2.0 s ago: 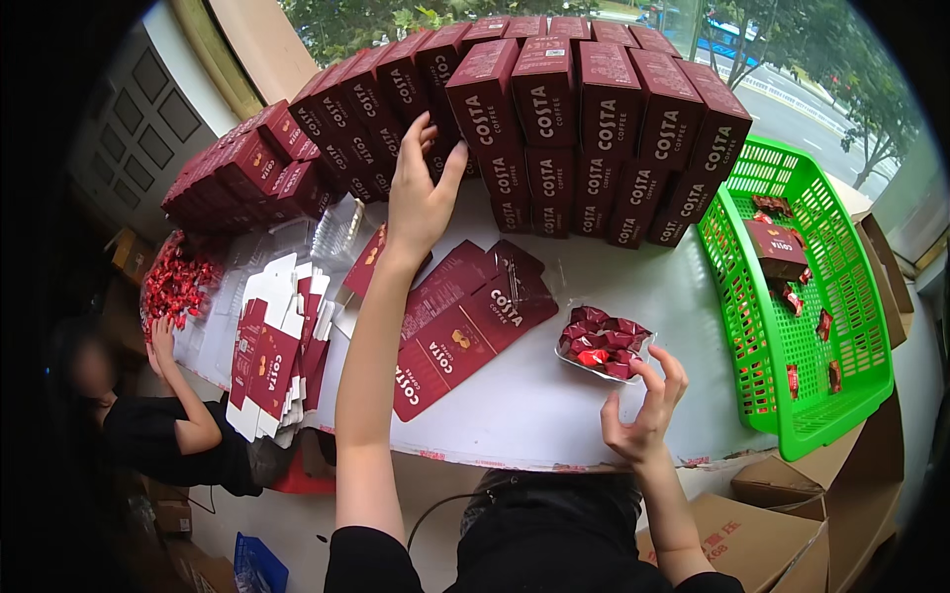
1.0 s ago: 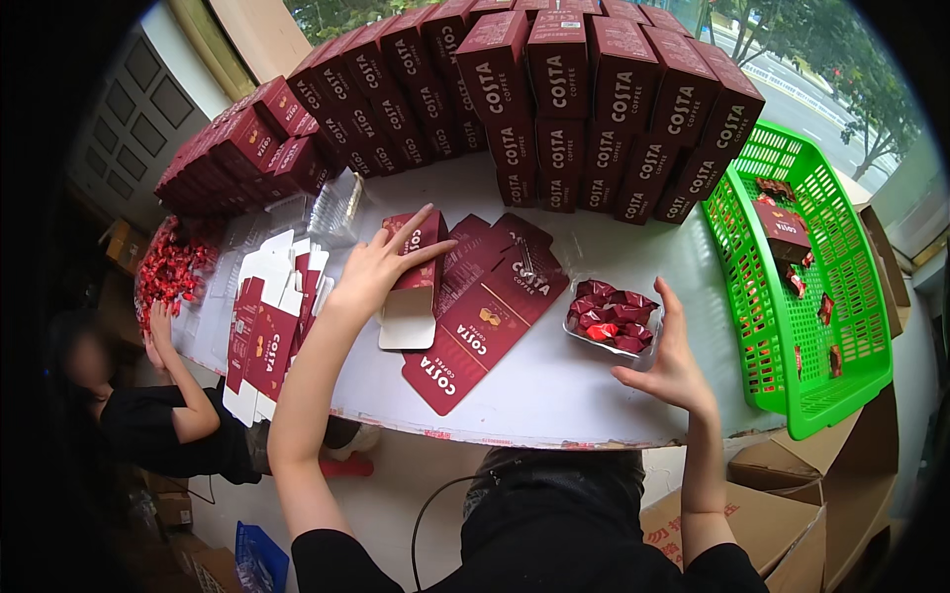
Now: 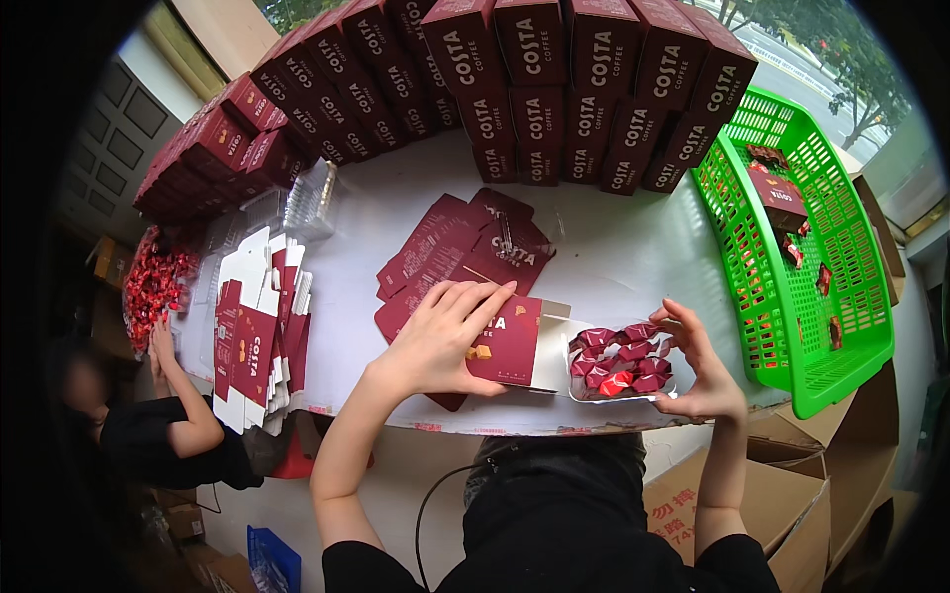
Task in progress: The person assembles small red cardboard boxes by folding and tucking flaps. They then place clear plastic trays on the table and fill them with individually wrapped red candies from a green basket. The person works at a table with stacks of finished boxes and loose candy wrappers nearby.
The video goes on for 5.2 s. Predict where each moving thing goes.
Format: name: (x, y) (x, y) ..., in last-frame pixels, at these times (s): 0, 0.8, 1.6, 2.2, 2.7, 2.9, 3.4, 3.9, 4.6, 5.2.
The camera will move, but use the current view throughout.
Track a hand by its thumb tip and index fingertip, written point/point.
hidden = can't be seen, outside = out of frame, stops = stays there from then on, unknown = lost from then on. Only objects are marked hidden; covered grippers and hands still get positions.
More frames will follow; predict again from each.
red Costa cardboard box: (497, 341) (525, 333) (573, 341) (602, 356) (605, 361) (605, 372) (603, 361) (596, 358) (587, 359) (587, 374)
clear plastic tray of red candies: (620, 363) (587, 329) (596, 338) (601, 364) hidden hidden hidden hidden hidden hidden
left hand: (497, 383)/(513, 286) (538, 379)/(528, 281) (596, 394)/(535, 312) (560, 384)/(571, 316) (576, 368)/(571, 342) (561, 364)/(573, 371) (577, 401)/(574, 355) (563, 384)/(563, 364) (553, 391)/(549, 358) (567, 395)/(557, 356)
right hand: (654, 399)/(662, 301) (619, 390)/(636, 297) (617, 387)/(601, 355) (684, 341)/(647, 290) (636, 356)/(642, 336) (663, 395)/(634, 361) (627, 385)/(654, 339) (607, 389)/(623, 371) (612, 394)/(612, 372) (585, 410)/(605, 390)

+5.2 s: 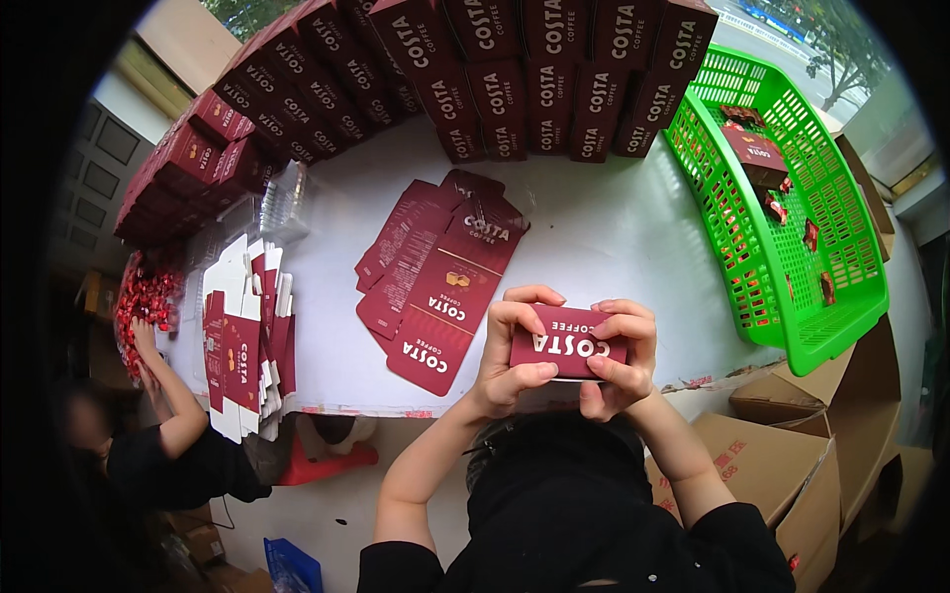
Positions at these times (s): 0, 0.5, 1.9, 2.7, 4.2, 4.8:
red Costa cardboard box: (568, 344) (570, 338) (408, 123) (415, 134) stops
red Costa cardboard box: (235, 357) (235, 357) (235, 357) (228, 361) (499, 229) (554, 168)
left hand: (551, 368)/(537, 329) (558, 374)/(556, 364) (434, 135)/(378, 112) (278, 340)/(221, 333) (515, 286)/(495, 177) (600, 268)/(532, 128)
right hand: (572, 383)/(589, 359) (578, 374)/(569, 362) (589, 322)/(587, 294) (577, 331)/(572, 300) (527, 175)/(544, 105) (584, 249)/(542, 72)

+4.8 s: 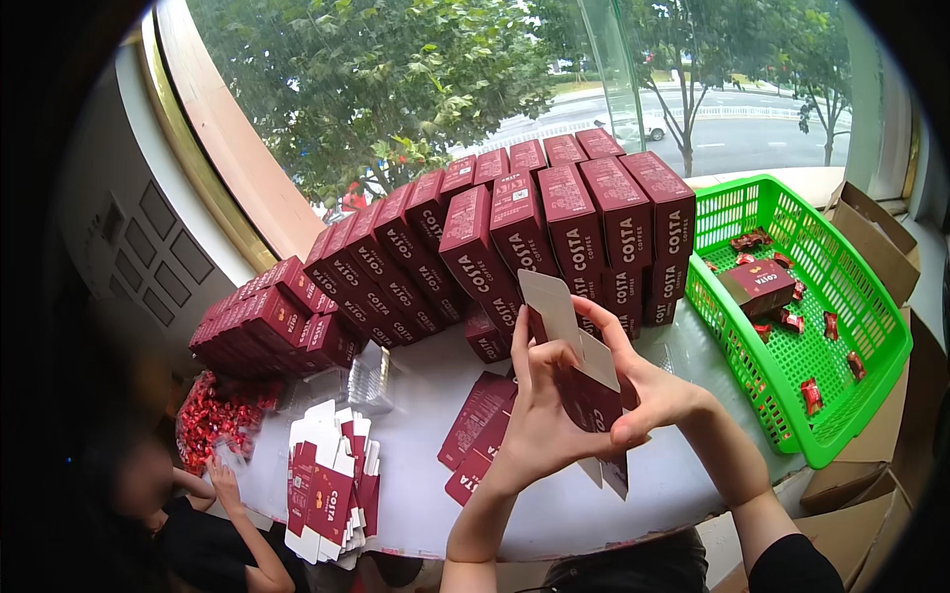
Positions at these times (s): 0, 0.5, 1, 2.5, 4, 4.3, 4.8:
red Costa cardboard box: (582, 388) (564, 382) (573, 383) (587, 386) (591, 402) (614, 432) (634, 428)
red Costa cardboard box: (482, 452) (482, 452) (482, 452) (482, 452) (482, 452) (509, 436) (502, 435)
left hand: (629, 438)/(569, 349) (577, 374)/(533, 316) (555, 385)/(518, 311) (566, 406)/(552, 391) (592, 399)/(562, 359) (521, 390)/(491, 383) (503, 413)/(461, 388)
right hand: (605, 437)/(572, 299) (588, 348)/(592, 297) (616, 336)/(596, 302) (625, 394)/(626, 379) (623, 397)/(590, 366) (600, 398)/(585, 385) (607, 378)/(596, 376)

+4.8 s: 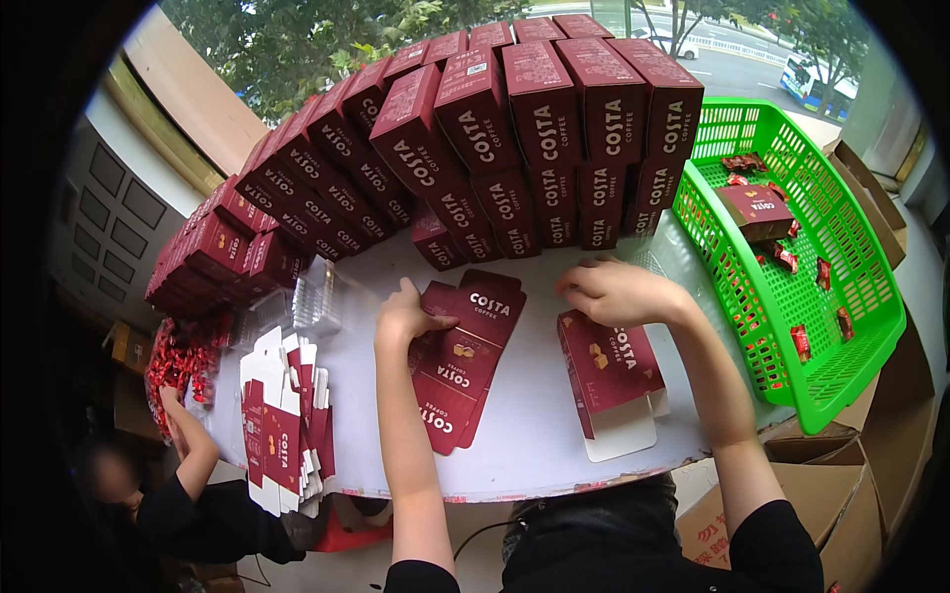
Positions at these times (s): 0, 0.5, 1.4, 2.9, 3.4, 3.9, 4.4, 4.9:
red Costa cardboard box: (609, 360) (602, 403) stops
red Costa cardboard box: (457, 354) (438, 340) (581, 339) (577, 339) (532, 317) (540, 304) (554, 343) (561, 324)
left hand: (457, 330)/(411, 302) (421, 308)/(399, 299) (593, 379)/(508, 236) (605, 366)/(532, 303) (518, 308)/(441, 222) (535, 309)/(445, 215) (485, 322)/(486, 280) (502, 354)/(511, 290)
right hand: (575, 294)/(562, 289) (538, 299)/(542, 258) (587, 300)/(521, 212) (615, 212)/(517, 230) (565, 255)/(574, 185) (589, 238)/(588, 163) (623, 243)/(585, 254) (628, 299)/(594, 251)

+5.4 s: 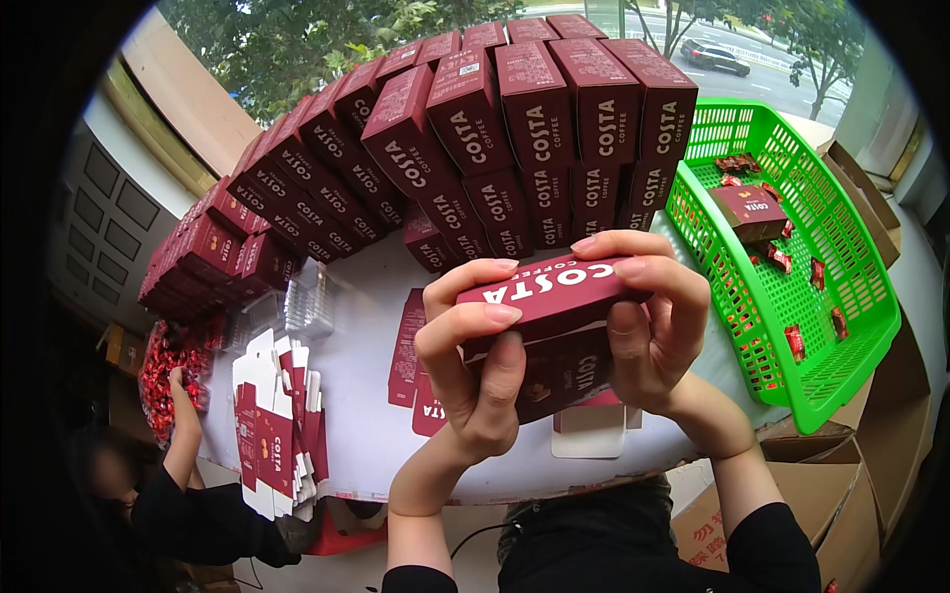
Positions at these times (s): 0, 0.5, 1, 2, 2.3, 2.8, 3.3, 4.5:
red Costa cardboard box: (549, 329) (546, 328) (588, 324) (616, 320) stops
red Costa cardboard box: (414, 356) (414, 356) (454, 354) (437, 319) (513, 331) (530, 347) (532, 341) (529, 309)
left hand: (512, 341)/(491, 309) (513, 344)/(502, 327) (455, 251)/(447, 260) (412, 287)/(394, 268) (544, 390)/(465, 281) (597, 430)/(539, 323) (558, 355)/(440, 257) (514, 296)/(421, 205)
right hand: (595, 310)/(618, 258) (588, 340)/(610, 305) (590, 250)/(583, 235) (521, 344)/(542, 216) (514, 417)/(540, 210) (551, 478)/(527, 221) (538, 392)/(546, 205) (594, 260)/(586, 173)

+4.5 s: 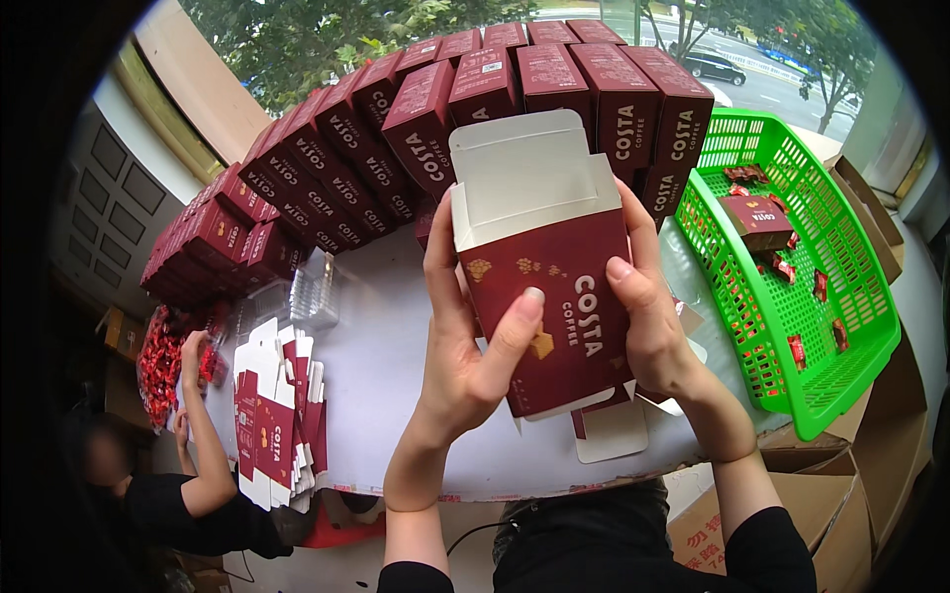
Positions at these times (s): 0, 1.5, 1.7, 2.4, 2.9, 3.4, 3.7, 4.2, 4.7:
red Costa cardboard box: (549, 304) (577, 330) (578, 327) (573, 327) (570, 327) (572, 332) (560, 335) (508, 342) (512, 324)
left hand: (534, 290)/(444, 194) (531, 329)/(507, 273) (529, 321)/(523, 283) (535, 328)/(521, 304) (501, 318)/(501, 302) (519, 318)/(511, 304) (513, 313)/(512, 303) (480, 247)/(488, 264) (496, 247)/(493, 257)
right hand: (614, 258)/(608, 173) (607, 319)/(638, 262) (607, 314)/(633, 276) (609, 321)/(629, 293) (646, 319)/(655, 270) (654, 323)/(660, 318) (662, 340)/(647, 290) (572, 293)/(597, 234) (553, 319)/(561, 273)

